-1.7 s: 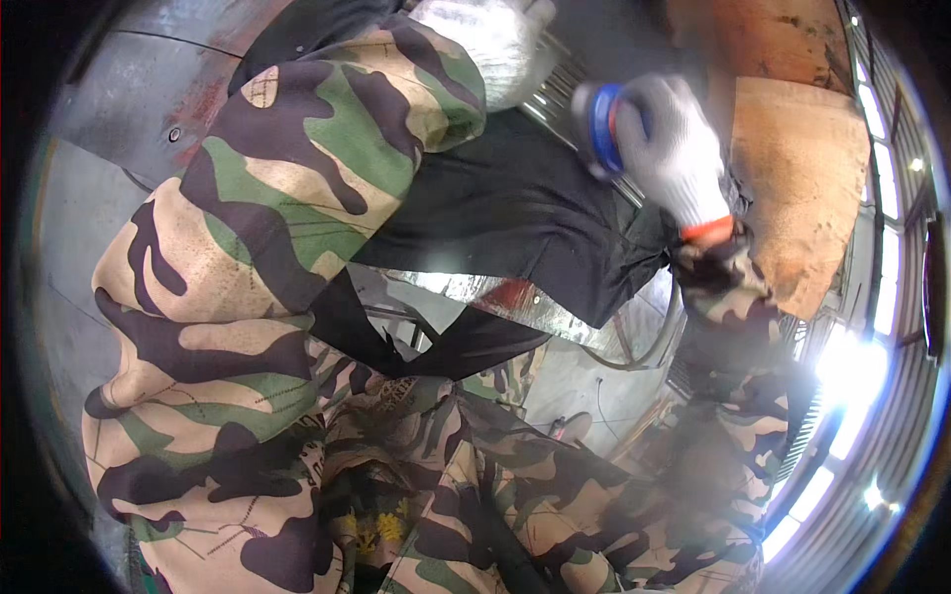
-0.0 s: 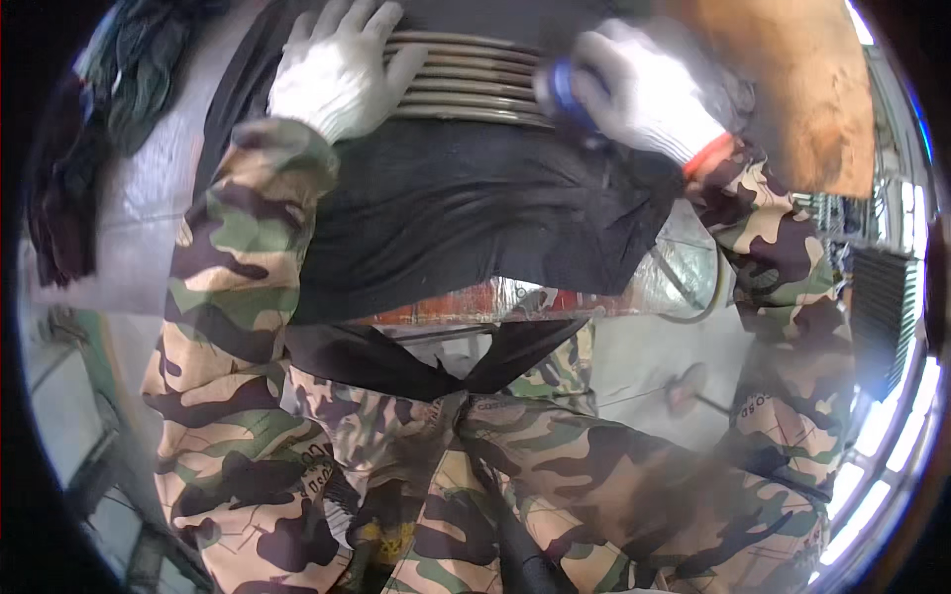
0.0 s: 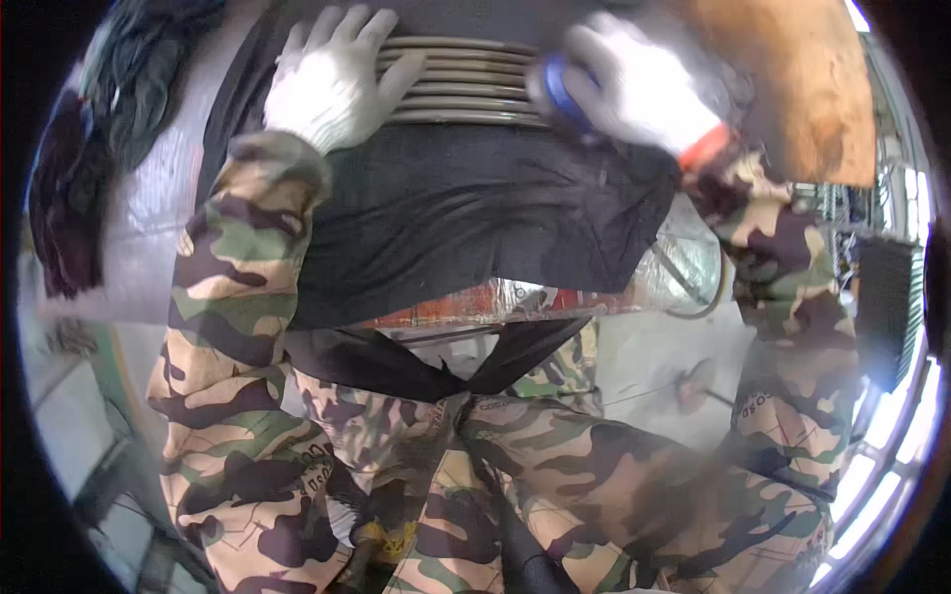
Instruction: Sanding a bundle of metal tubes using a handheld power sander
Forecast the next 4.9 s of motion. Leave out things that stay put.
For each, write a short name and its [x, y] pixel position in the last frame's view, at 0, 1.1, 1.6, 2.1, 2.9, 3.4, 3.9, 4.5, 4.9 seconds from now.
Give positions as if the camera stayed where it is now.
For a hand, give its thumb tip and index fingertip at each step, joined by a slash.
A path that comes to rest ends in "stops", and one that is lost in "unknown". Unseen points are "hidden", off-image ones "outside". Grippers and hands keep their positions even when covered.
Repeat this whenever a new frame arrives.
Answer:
blue pneumatic orbital sander: [563, 91] [546, 67] [554, 65] [518, 58] [539, 47] [522, 54] [514, 55] [551, 53] [543, 60]
bundle of metal tubes: [467, 82] [442, 70] [446, 78] [441, 71] [423, 75] [418, 80] [431, 70] [441, 77] [442, 70]
left hand: [404, 58]/[381, 6] [389, 59]/[378, 19] [408, 74]/[397, 25] [402, 59]/[394, 15] [344, 81]/[316, 32] [337, 84]/[321, 34] [370, 56]/[358, 20] [400, 58]/[380, 16] [396, 54]/[375, 11]
right hand: [573, 73]/[579, 58] [554, 59]/[550, 39] [561, 55]/[560, 35] [512, 43]/[502, 23] [537, 9]/outside [563, 46]/[583, 12] [506, 30]/[516, 11] [554, 21]/[562, 10] [557, 35]/[565, 23]

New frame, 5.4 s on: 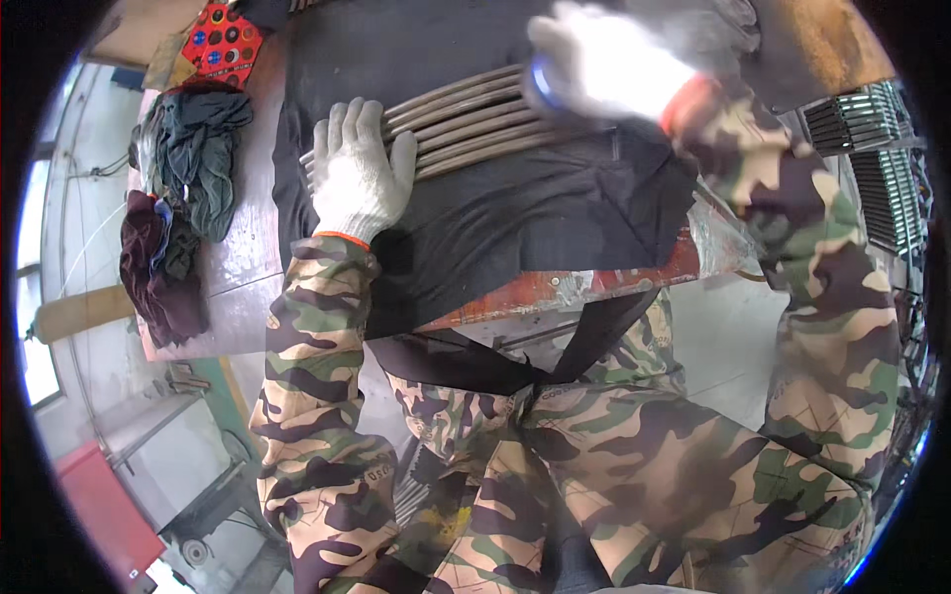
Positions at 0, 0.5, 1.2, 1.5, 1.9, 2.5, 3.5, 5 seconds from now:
blue pneumatic orbital sander: [550, 85] [528, 89] [527, 80] [541, 88] [517, 86] [495, 117] [535, 96] [517, 134]
bundle of metal tubes: [458, 123] [448, 129] [459, 118] [459, 111] [454, 120] [431, 130] [448, 120] [454, 139]
left hand: [404, 137]/[375, 101] [401, 140]/[374, 103] [411, 120]/[389, 82] [407, 108]/[385, 73] [411, 115]/[386, 80] [410, 116]/[379, 94] [437, 120]/[398, 94] [421, 140]/[394, 99]
right hand: [551, 61]/[541, 39] [535, 67]/[541, 53] [533, 55]/[544, 41] [549, 68]/[558, 52] [518, 61]/[525, 44] [487, 90]/[481, 75] [544, 85]/[528, 62] [521, 118]/[508, 92]

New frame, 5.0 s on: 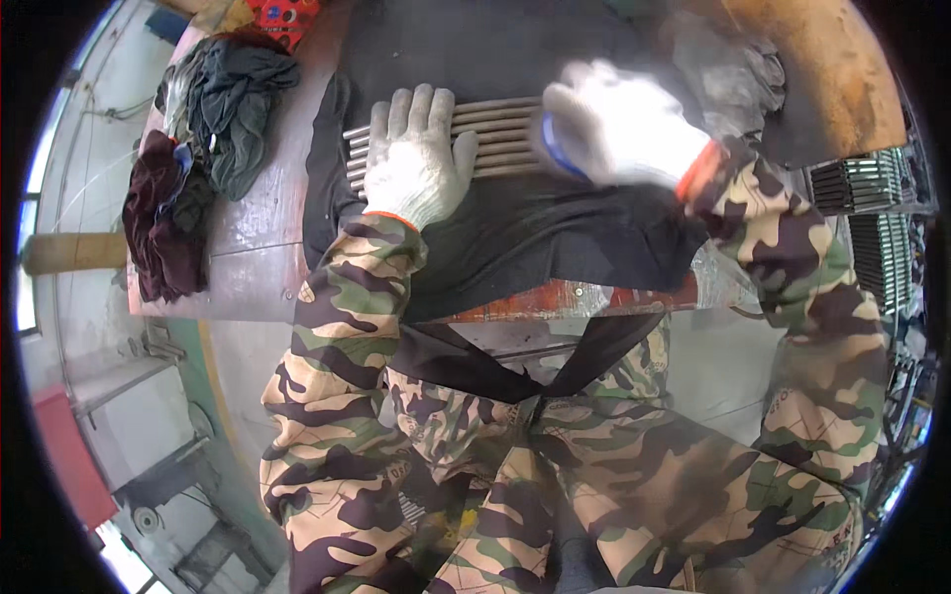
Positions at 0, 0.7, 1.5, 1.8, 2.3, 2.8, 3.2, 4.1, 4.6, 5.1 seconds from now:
blue pneumatic orbital sander: [559, 143] [542, 126] [528, 100] [523, 103] [543, 103] [554, 97] [565, 92] [567, 129] [581, 97] [601, 114]
bundle of metal tubes: [495, 138] [499, 130] [495, 152] [492, 147] [491, 149] [495, 145] [496, 145] [489, 133] [499, 126] [508, 120]
left hand: [463, 133]/[444, 88] [436, 129]/[410, 97] [454, 143]/[432, 106] [454, 136]/[430, 99] [458, 138]/[442, 103] [453, 138]/[434, 101] [453, 136]/[435, 98] [444, 112]/[422, 81] [470, 130]/[457, 80] [469, 102]/[455, 75]
right hand: [565, 129]/[556, 103] [521, 122]/[514, 101] [525, 82]/[528, 67] [523, 86]/[530, 75] [541, 89]/[539, 70] [563, 79]/[553, 62] [572, 82]/[572, 65] [574, 112]/[565, 90] [586, 70]/[597, 59] [611, 95]/[618, 78]

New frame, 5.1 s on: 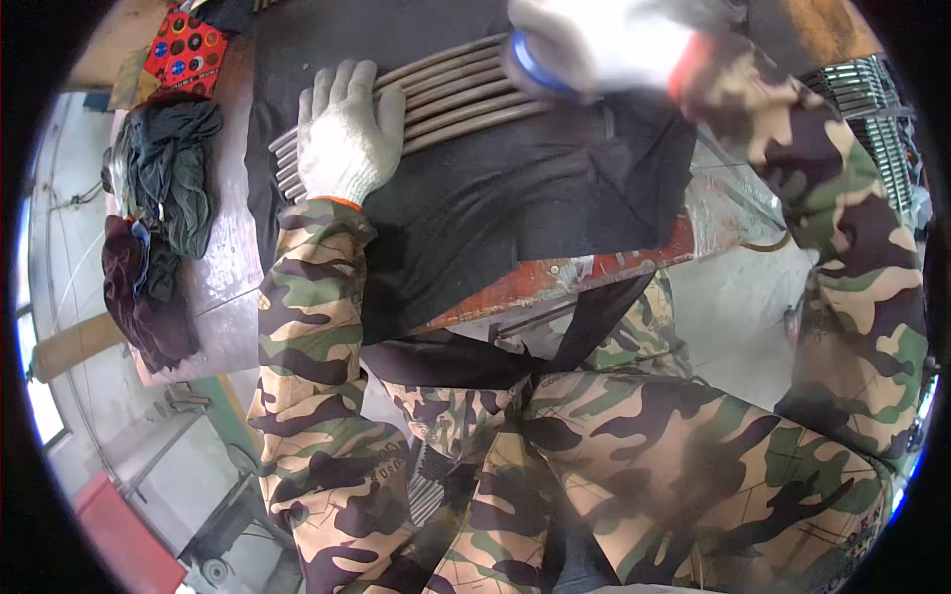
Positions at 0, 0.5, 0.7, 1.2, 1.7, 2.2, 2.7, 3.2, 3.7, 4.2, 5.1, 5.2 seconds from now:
blue pneumatic orbital sander: [535, 64] [527, 85] [542, 46] [510, 94] [472, 47] [465, 92] [450, 54] [476, 61] [464, 47] [443, 65] [475, 50] [448, 68]
bundle of metal tubes: [438, 97] [431, 104] [441, 98] [421, 107] [428, 94] [421, 102] [429, 92] [428, 101] [427, 99] [417, 102] [417, 110] [395, 127]
left hand: [391, 90]/[369, 66] [397, 108]/[369, 78] [403, 93]/[382, 65] [362, 109]/[336, 85] [369, 84]/[332, 59] [359, 82]/[316, 64] [360, 65]/[321, 50] [365, 81]/[324, 60] [364, 98]/[323, 76] [360, 86]/[323, 64] [370, 99]/[358, 69] [360, 109]/[350, 79]
right hand: [541, 41]/[544, 20] [538, 69]/[540, 45] [535, 17]/[549, 1] [506, 77]/[490, 54] [457, 24]/[450, 5] [452, 69]/[445, 49] [428, 24]/[427, 3] [448, 26]/[442, 4] [434, 35]/[433, 14] [411, 30]/[417, 7] [486, 18]/outside [478, 25]/[488, 6]

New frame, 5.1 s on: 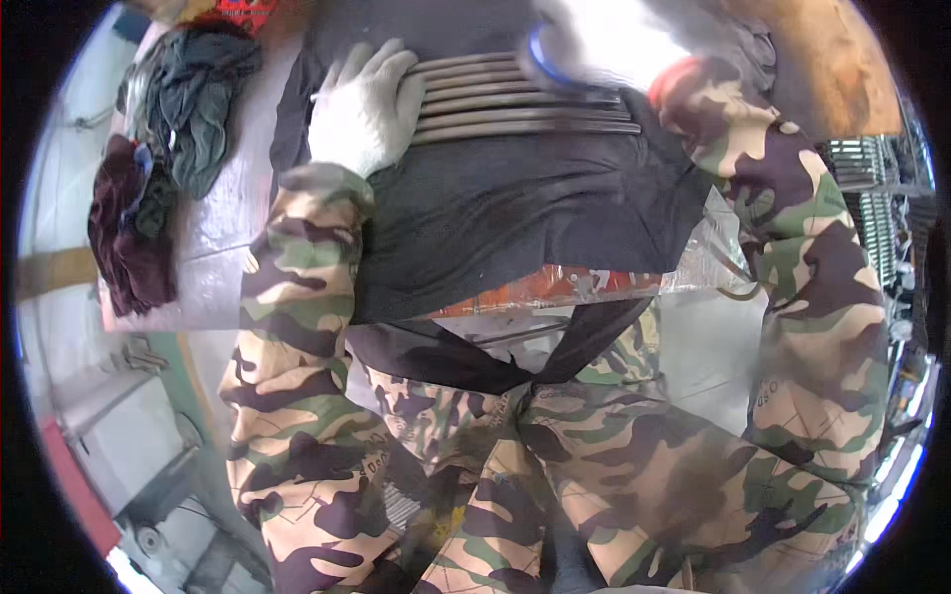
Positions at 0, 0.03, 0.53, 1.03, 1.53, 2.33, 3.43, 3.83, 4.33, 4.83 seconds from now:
blue pneumatic orbital sander: [550, 56] [521, 64] [596, 84] [565, 105] [576, 69] [573, 85] [501, 111] [526, 95] [512, 53] [490, 100]
bundle of metal tubes: [475, 95] [450, 104] [503, 96] [476, 105] [489, 103] [492, 108] [444, 127] [472, 100] [470, 88] [450, 99]
left hand: [437, 70]/[432, 39] [424, 76]/[421, 46] [415, 88]/[405, 53] [412, 101]/[401, 64] [426, 95]/[413, 50] [433, 101]/[417, 56] [417, 113]/[389, 76] [428, 89]/[400, 55] [420, 69]/[391, 40] [417, 79]/[396, 42]
right hand: [570, 31]/[581, 18] [561, 35]/[573, 22] [591, 56]/[598, 41] [576, 78]/[584, 65] [577, 55]/[590, 45] [575, 69]/[568, 48] [529, 81]/[528, 60] [522, 59]/[521, 41] [501, 29]/[502, 11] [487, 59]/[486, 39]

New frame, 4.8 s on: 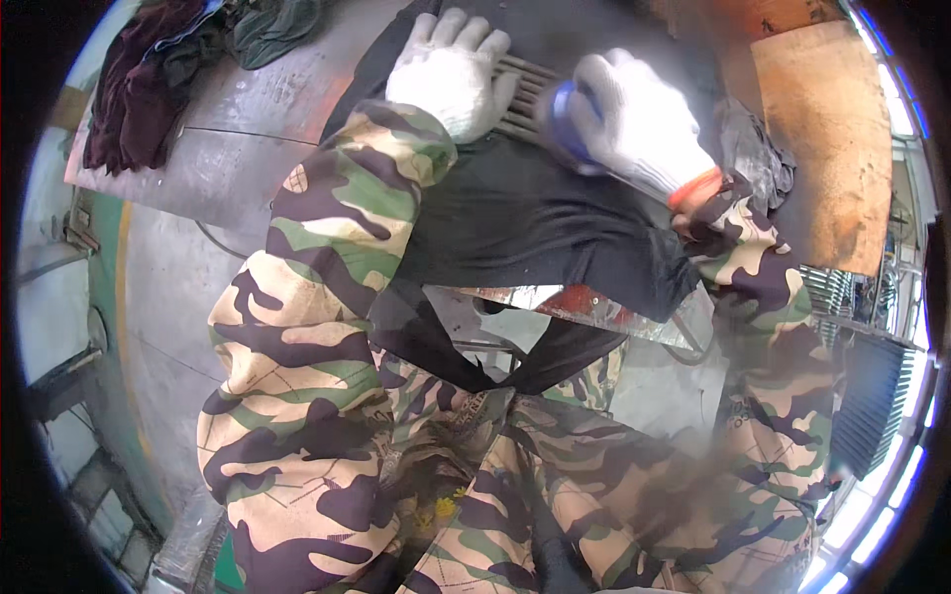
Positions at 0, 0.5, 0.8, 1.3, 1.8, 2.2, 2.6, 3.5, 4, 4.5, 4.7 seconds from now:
blue pneumatic orbital sander: [571, 120] [595, 77] [580, 72] [595, 106] [607, 94] [607, 94] [606, 125] [649, 137] [647, 124] [628, 149] [638, 136]
bundle of metal tubes: [530, 101] [540, 89] [539, 90] [536, 101] [531, 96] [543, 96] [544, 103] [552, 105] [541, 110] [535, 114] [551, 124]
left hand: [511, 70]/[510, 28] [506, 41]/[490, 2] [508, 43]/[500, 5] [501, 51]/[497, 13] [483, 42]/[486, 12] [504, 75]/[506, 18] [495, 120]/[505, 37] [494, 95]/[483, 27] [484, 97]/[475, 37] [488, 107]/[474, 35] [494, 113]/[489, 47]
right hand: [589, 86]/[593, 69] [602, 50]/[613, 42] [594, 44]/[610, 38] [613, 80]/[626, 74] [621, 71]/[631, 71] [614, 71]/[624, 67] [626, 104]/[636, 95] [665, 126]/[672, 117] [661, 119]/[668, 105] [645, 135]/[647, 109] [646, 122]/[648, 102]

